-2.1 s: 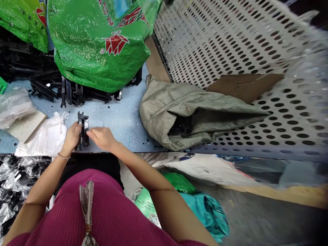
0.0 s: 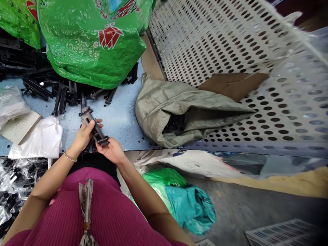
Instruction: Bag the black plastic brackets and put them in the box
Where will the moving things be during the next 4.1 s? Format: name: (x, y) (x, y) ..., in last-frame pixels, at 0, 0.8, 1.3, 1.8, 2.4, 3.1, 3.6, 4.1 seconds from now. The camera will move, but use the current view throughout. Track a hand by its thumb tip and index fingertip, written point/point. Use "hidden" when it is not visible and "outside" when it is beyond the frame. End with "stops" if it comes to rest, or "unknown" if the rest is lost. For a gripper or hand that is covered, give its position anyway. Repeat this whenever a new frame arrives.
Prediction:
black plastic bracket: (83, 134) (97, 141) stops
black plastic bracket: (94, 126) (65, 136) hidden hidden (87, 142) stops
black plastic bracket: (84, 101) (83, 106) (79, 126) (69, 131) (74, 139) (80, 136) (84, 133) (84, 133)
black plastic bracket: hidden (91, 101) (91, 101) (91, 101) (89, 100) (71, 133) (66, 137) (71, 141)
left hand: (92, 122)/(95, 119) (70, 126)/(68, 123) (70, 120)/(81, 116) (70, 120)/(77, 125) (73, 133)/(68, 124) (76, 127)/(71, 116) (63, 128)/(63, 128) unknown
right hand: (107, 132)/(102, 138) (78, 119)/(81, 121) (86, 126)/(86, 133) (75, 136)/(79, 139) (92, 101)/(89, 99) (80, 125)/(83, 130) (84, 143)/(83, 134) (86, 148)/(85, 130)

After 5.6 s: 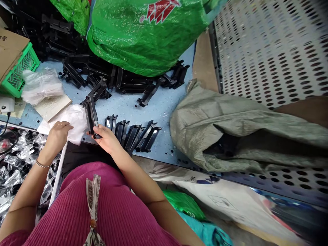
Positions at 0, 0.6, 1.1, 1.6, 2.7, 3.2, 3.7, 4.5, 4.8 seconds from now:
black plastic bracket: (121, 132) (121, 132) (121, 132) (121, 132) (121, 132) (121, 132) (109, 131) (86, 120) (83, 137)
black plastic bracket: (110, 124) (110, 124) (110, 134) (104, 122) (83, 133) (28, 163) hidden hidden hidden
black plastic bracket: (91, 117) (85, 130) (23, 163) hidden hidden hidden hidden hidden hidden
small clear plastic bag: (69, 124) (80, 124) (25, 156) hidden hidden hidden hidden hidden hidden
small clear plastic bag: hidden hidden hidden hidden (72, 123) (29, 160) hidden hidden hidden
left hand: (67, 129)/(74, 128) (77, 142)/(88, 130) (24, 168)/(26, 164) (32, 146)/(31, 148) (67, 133)/(72, 118) (37, 163)/(36, 161) (28, 150)/(27, 152) (67, 129)/(71, 129) (65, 126)/(70, 114)
right hand: (95, 128)/(94, 127) (89, 132)/(86, 138) (108, 126)/(96, 125) (115, 120)/(108, 116) (86, 141)/(82, 145) (112, 136)/(98, 133) (119, 130)/(113, 127) (84, 125)/(83, 128) (85, 144)/(84, 147)

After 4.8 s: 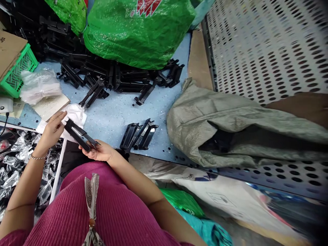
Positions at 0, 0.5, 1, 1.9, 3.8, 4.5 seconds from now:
black plastic bracket: (146, 135) (146, 135) (146, 135) (146, 135) (146, 135) (111, 121)
black plastic bracket: (130, 137) (130, 137) (118, 140) hidden hidden hidden
black plastic bracket: (80, 135) (31, 136) hidden hidden hidden hidden
small clear plastic bag: (67, 122) (34, 136) hidden hidden hidden hidden
left hand: (63, 125)/(68, 113) (47, 158)/(51, 151) unknown
right hand: (83, 142)/(82, 146) (86, 147)/(77, 143) (124, 134)/(117, 133) unknown

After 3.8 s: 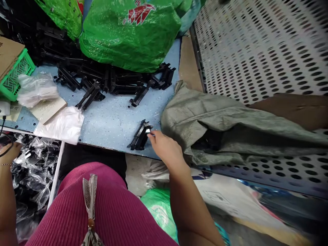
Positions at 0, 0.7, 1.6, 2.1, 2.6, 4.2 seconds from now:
black plastic bracket: (140, 136) (104, 123) (76, 131) (20, 152) hidden hidden
green woven sack with red logo: (131, 34) (131, 34) (131, 34) (131, 34) (131, 34) (119, 40)
small clear plastic bag: hidden (69, 126) (69, 126) (38, 144) hidden hidden
right hand: (149, 135)/(152, 134) (103, 133)/(97, 134) (80, 135)/(77, 140) (76, 152)/(72, 147) (100, 126)/(97, 123) outside

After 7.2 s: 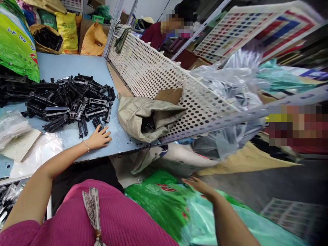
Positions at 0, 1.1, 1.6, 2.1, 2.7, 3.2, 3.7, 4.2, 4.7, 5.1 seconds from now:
green woven sack with red logo: (167, 205) (170, 166) stops
black plastic bracket: (98, 124) (96, 118) (97, 122) (92, 118) (110, 126) stops
black plastic bracket: (108, 113) (108, 113) (108, 113) (108, 113) (100, 119) (88, 122) (97, 137) (101, 123) stops
black plastic bracket: hidden (102, 103) (102, 103) (102, 103) (102, 103) (102, 103) (100, 104) (94, 113) (89, 120) (94, 125)
black plastic bracket: hidden (84, 108) (84, 108) (84, 108) (84, 108) (84, 108) (84, 108) (84, 108) (84, 108) (82, 115)
left hand: (106, 145)/(110, 140) (95, 121)/(92, 120) (97, 124)/(94, 126) (88, 118)/(88, 122) (96, 123)/(95, 119) (89, 120)/(88, 122) (94, 135)/(90, 131) (93, 122)/(93, 123) (86, 127)/(82, 126) (85, 134)/(81, 131)
right hand: (175, 163)/(172, 166) (96, 120)/(94, 117) (96, 119)/(96, 120) (89, 139)/(92, 142) (107, 124)/(103, 120) (91, 126)/(91, 132) (98, 106)/(93, 105) (97, 110)/(94, 115) (91, 132)/(92, 139) (82, 117)/(84, 111)

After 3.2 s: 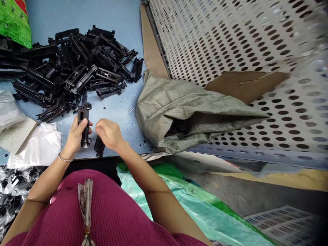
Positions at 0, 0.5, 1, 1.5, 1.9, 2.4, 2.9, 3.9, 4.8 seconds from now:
black plastic bracket: (84, 125) (98, 138) stops
black plastic bracket: (111, 90) (110, 89) (88, 124) (82, 128) (87, 142) stops
black plastic bracket: (82, 98) (82, 98) (82, 98) (82, 98) (84, 103) (78, 126) (74, 133) (78, 147) (78, 147)
black plastic bracket: hidden hidden hidden hidden hidden hidden hidden (80, 103) (91, 119)
left hand: (88, 118)/(88, 117) (96, 131)/(93, 123) (92, 123)/(94, 120) (85, 124)/(81, 119) (84, 131)/(82, 123) (83, 122)/(80, 112) (74, 127)/(74, 127) (92, 118)/(75, 92) (95, 121)/(92, 100)
right hand: (90, 127)/(92, 130) (107, 90)/(101, 87) (100, 107)/(97, 110) (88, 135)/(91, 140) (84, 105)/(88, 96) (84, 107)/(88, 118) (85, 114)/(83, 116) (87, 95)/(82, 96) (97, 112)/(94, 113)

